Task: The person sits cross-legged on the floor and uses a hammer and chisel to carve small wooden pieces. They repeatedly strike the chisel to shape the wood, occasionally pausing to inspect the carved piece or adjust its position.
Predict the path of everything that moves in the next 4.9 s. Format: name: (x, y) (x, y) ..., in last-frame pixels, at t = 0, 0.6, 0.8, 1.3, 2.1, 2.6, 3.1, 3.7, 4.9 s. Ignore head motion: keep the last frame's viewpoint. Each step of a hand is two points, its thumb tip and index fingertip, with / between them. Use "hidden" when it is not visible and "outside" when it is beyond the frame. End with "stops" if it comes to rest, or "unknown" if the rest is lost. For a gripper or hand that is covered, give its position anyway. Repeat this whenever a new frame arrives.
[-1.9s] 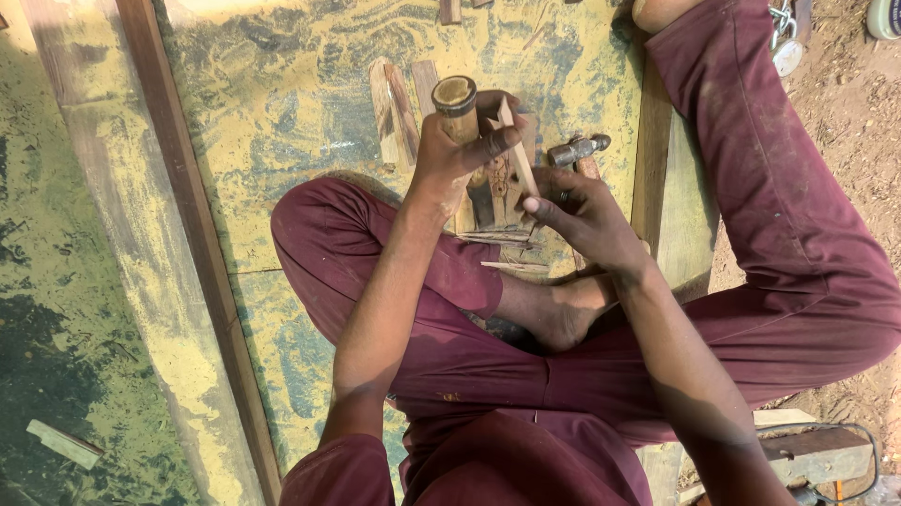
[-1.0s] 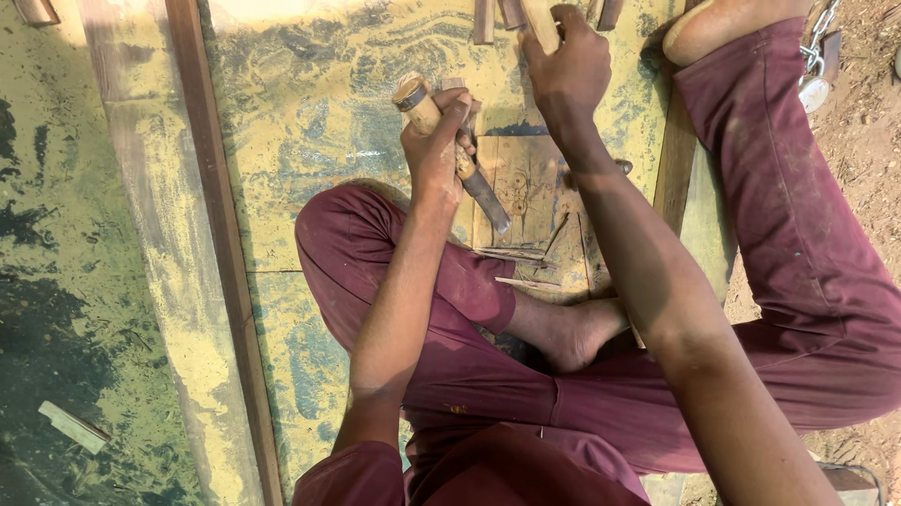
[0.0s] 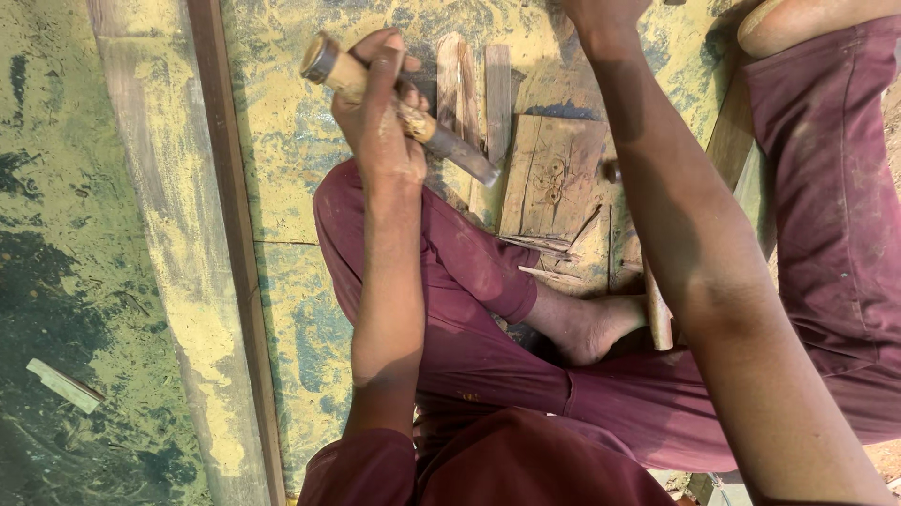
wooden-handled chisel: (404, 115) (395, 109) (411, 116) (456, 126) (522, 143) (549, 152) (571, 160) (591, 179) (584, 181)
ball-peen hammer: (642, 246) (642, 246) (642, 246) (642, 246) (642, 246) (642, 246) (642, 246) (675, 227) (686, 242)
grey-brown wooden strip with angled tip: (497, 98) (538, 95) (560, 182) (550, 202) (552, 195) (524, 196) hidden hidden hidden
left hand: (398, 53)/(392, 35) (358, 57)/(359, 43) (372, 61)/(374, 58) (452, 75)/(458, 76) (548, 118)/(542, 134) (594, 167)/(584, 153) (608, 178)/(602, 155) (621, 207)/(620, 166) (616, 212)/(603, 194)

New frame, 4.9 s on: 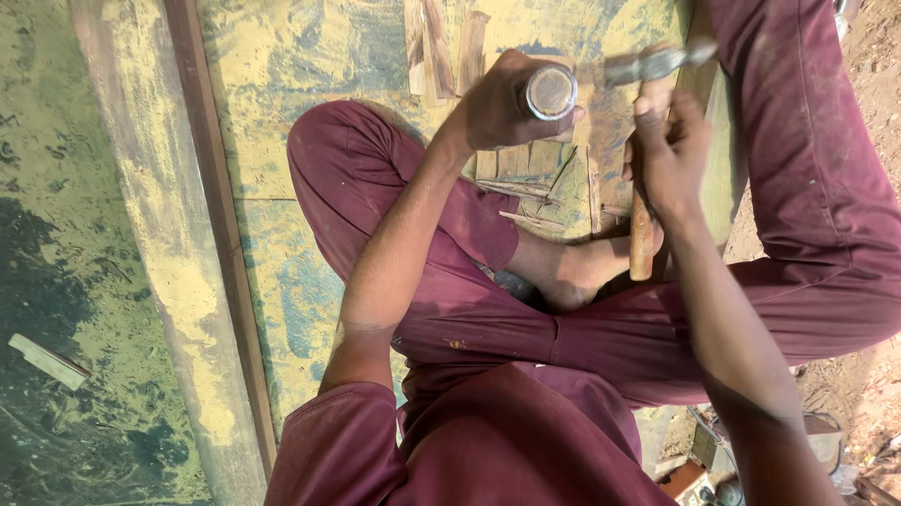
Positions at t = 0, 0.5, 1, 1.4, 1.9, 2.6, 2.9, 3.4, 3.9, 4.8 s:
wooden-handled chisel: (543, 96) (546, 108) (429, 49) (421, 57) (502, 49) (543, 64) (560, 66) (584, 66) (577, 70) (623, 78)
ball-peen hammer: (649, 152) (619, 182) (617, 167) (617, 167) (617, 167) (617, 167) (617, 167) (617, 167) (617, 167) (605, 183)
grey-brown wooden strip with angled tip: hidden hidden (550, 105) (521, 115) (525, 110) (539, 109) (511, 114) (498, 102) (488, 96) (485, 108)
left hand: (578, 124)/(564, 109) (573, 134)/(558, 105) (401, 3)/(402, 28) (387, 6)/(379, 40) (550, 40)/(541, 55) (587, 65)/(583, 66) (602, 70)/(601, 65) (627, 80)/(613, 64) (616, 77)/(618, 77) (640, 102)/(645, 73)
right hand: (640, 107)/(637, 107) (569, 141)/(588, 129) (552, 140)/(562, 106) (538, 139)/(541, 97) (540, 140)/(548, 97) (538, 136)/(550, 102) (538, 138)/(547, 117) (557, 115)/(559, 107) (555, 121)/(553, 119) (585, 135)/(585, 142)

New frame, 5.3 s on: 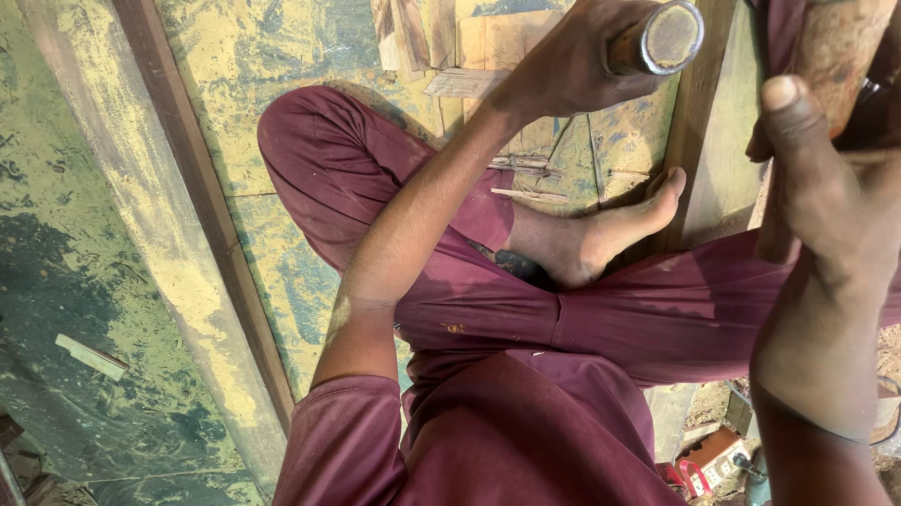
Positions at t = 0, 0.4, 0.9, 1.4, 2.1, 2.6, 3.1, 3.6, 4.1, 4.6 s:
wooden-handled chisel: (641, 49) (632, 54) (615, 59) (612, 76) (604, 65) (477, 31) (476, 21) (487, 22) (459, 33) (509, 68)
ball-peen hammer: (824, 84) (867, 106) outside (769, 163) (745, 152) (630, 159) (636, 146) stops
grey-brown wooden strip with angled tip: (476, 84) (476, 84) (476, 84) (476, 84) (476, 84) (476, 84) (511, 93) (522, 114) outside outside
left hand: (670, 83)/(680, 24) (657, 90)/(672, 25) (649, 93)/(663, 41) (646, 107)/(659, 63) (627, 111)/(608, 91) (522, 32)/(505, 43) outside/(482, 17) outside outside (545, 15)/(548, 9)
right hand: (774, 97)/(831, 23) (768, 169)/(823, 123) (761, 152)/(809, 103) (751, 156)/(789, 110) (707, 139)/(751, 66) (604, 122)/(602, 105) (543, 113)/(546, 72) (544, 143)/(551, 106) (631, 56)/(677, 31) (581, 71)/(575, 81)

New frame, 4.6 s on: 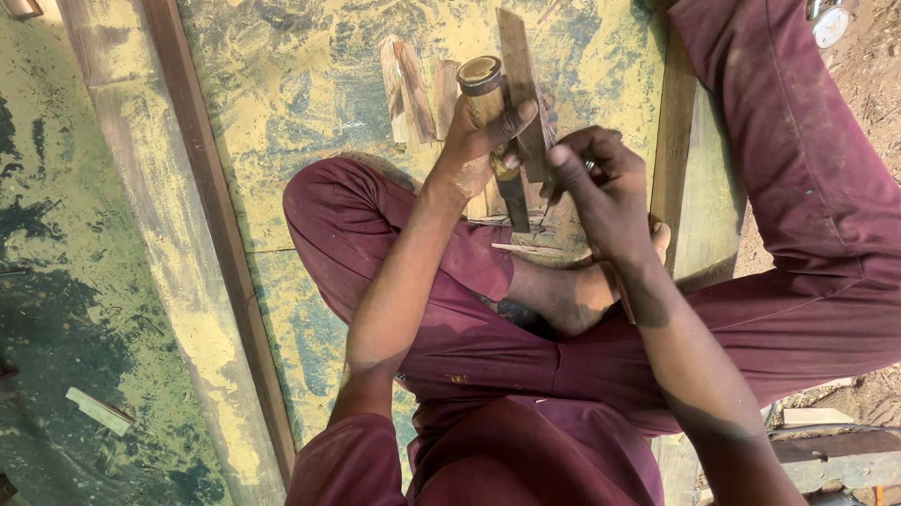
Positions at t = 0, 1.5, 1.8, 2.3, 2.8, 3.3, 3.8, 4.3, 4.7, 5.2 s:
wooden-handled chisel: (498, 148) (501, 155) (516, 175) (524, 189) (547, 200) (698, 225) (553, 239) (510, 246) (549, 260) (552, 277)
grey-brown wooden strip with angled tip: (524, 96) (529, 94) (520, 92) (520, 107) (486, 67) (498, 86) (506, 97) (501, 96) (497, 98) (534, 79)
left hand: (525, 109)/(528, 103) (522, 103)/(525, 96) (519, 111)/(529, 104) (495, 134)/(507, 124) (489, 93)/(494, 78) (482, 68)/(513, 95) (487, 80)/(519, 111) (501, 84)/(524, 115) (489, 76)/(538, 105) (518, 93)/(570, 87)
right hand: (557, 151)/(553, 158) (503, 210)/(513, 199) (518, 224)/(515, 204) (526, 232)/(528, 203) (547, 231)/(552, 223) (659, 235)/(667, 201) (552, 237)/(535, 204) (519, 268)/(497, 253) (560, 255)/(550, 199) (564, 272)/(564, 211)

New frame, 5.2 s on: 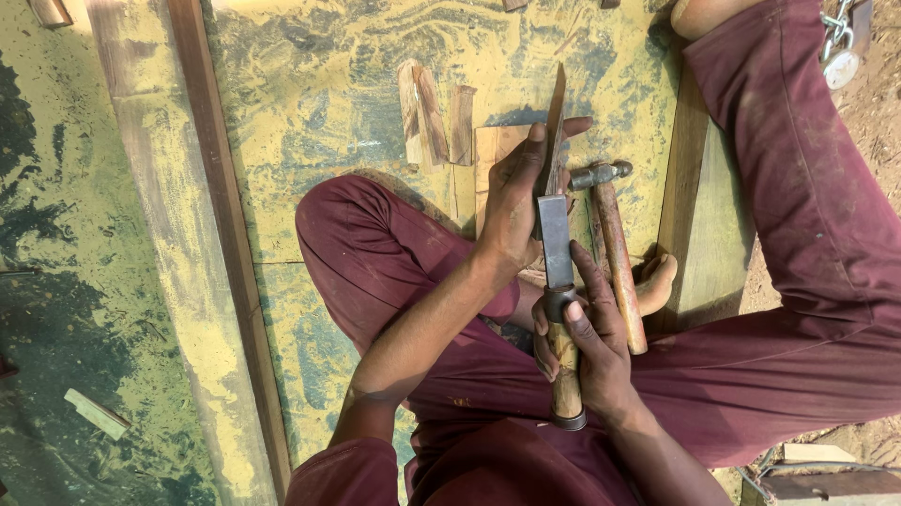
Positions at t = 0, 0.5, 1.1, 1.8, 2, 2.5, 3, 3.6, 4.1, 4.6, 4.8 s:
wooden-handled chisel: (560, 309) (580, 328) (591, 321) (644, 326) (602, 320) (657, 263) (575, 311) (574, 328) (671, 230) (562, 298) (690, 233)
grey-brown wooden strip with angled tip: (550, 143) (553, 204) (550, 229) (561, 223) (563, 213) (600, 262) (543, 210) (528, 228) (566, 263) (529, 224) (589, 300)
left hand: (534, 131)/(585, 125) (540, 189)/(563, 168) (538, 214)/(552, 183) (549, 206)/(554, 171) (548, 200)/(555, 164) (579, 257)/(588, 227) (534, 202)/(531, 165) (515, 213)/(512, 181) (576, 276)/(576, 242) (522, 225)/(513, 188) (576, 296)/(574, 259)
right hand: (573, 305)/(575, 243) (587, 321)/(590, 260) (604, 314)/(609, 250) (658, 312)/(670, 247) (594, 324)/(607, 262) (657, 253)/(680, 203) (575, 309)/(584, 261) (571, 322)/(576, 270) (675, 238)/(694, 187) (579, 283)/(584, 239) (697, 222)/(723, 170)

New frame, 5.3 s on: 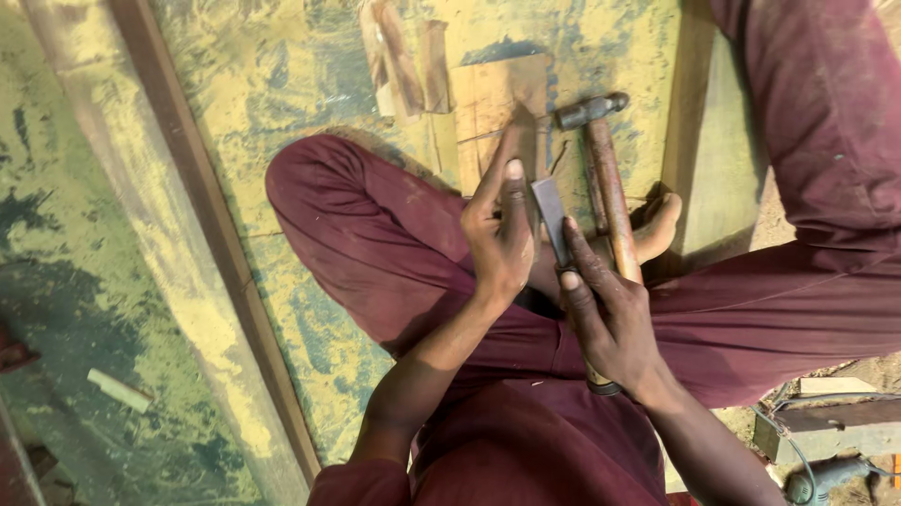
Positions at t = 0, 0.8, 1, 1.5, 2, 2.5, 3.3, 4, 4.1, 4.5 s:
wooden-handled chisel: (570, 281) (649, 146) (671, 144) (607, 217) (691, 180) (645, 188) (619, 234) (606, 236) (610, 233) (578, 216)
grey-brown wooden strip with angled tip: (524, 171) (598, 210) (510, 188) (575, 215) outside outside hidden hidden hidden hidden
streaked tan wooden strip: (384, 59) (384, 59) (384, 59) (384, 59) (384, 59) (384, 59) (383, 51) (367, 47) (370, 49) (349, 37)
left hand: (514, 173)/(508, 133) (563, 204)/(559, 171) (503, 179)/(500, 145) (556, 207)/(571, 171) outside outside (390, 63)/(367, 45) (392, 50)/(367, 55) (395, 57)/(356, 44) (373, 44)/(354, 38)
right hand: (570, 274)/(573, 219) (656, 104)/(664, 51) (676, 132)/(691, 68) (616, 192)/(611, 158) (700, 152)/(728, 98) (638, 162)/(653, 118) (592, 226)/(608, 168) (580, 229)/(601, 176) (582, 226)/(604, 172) (555, 207)/(568, 153)

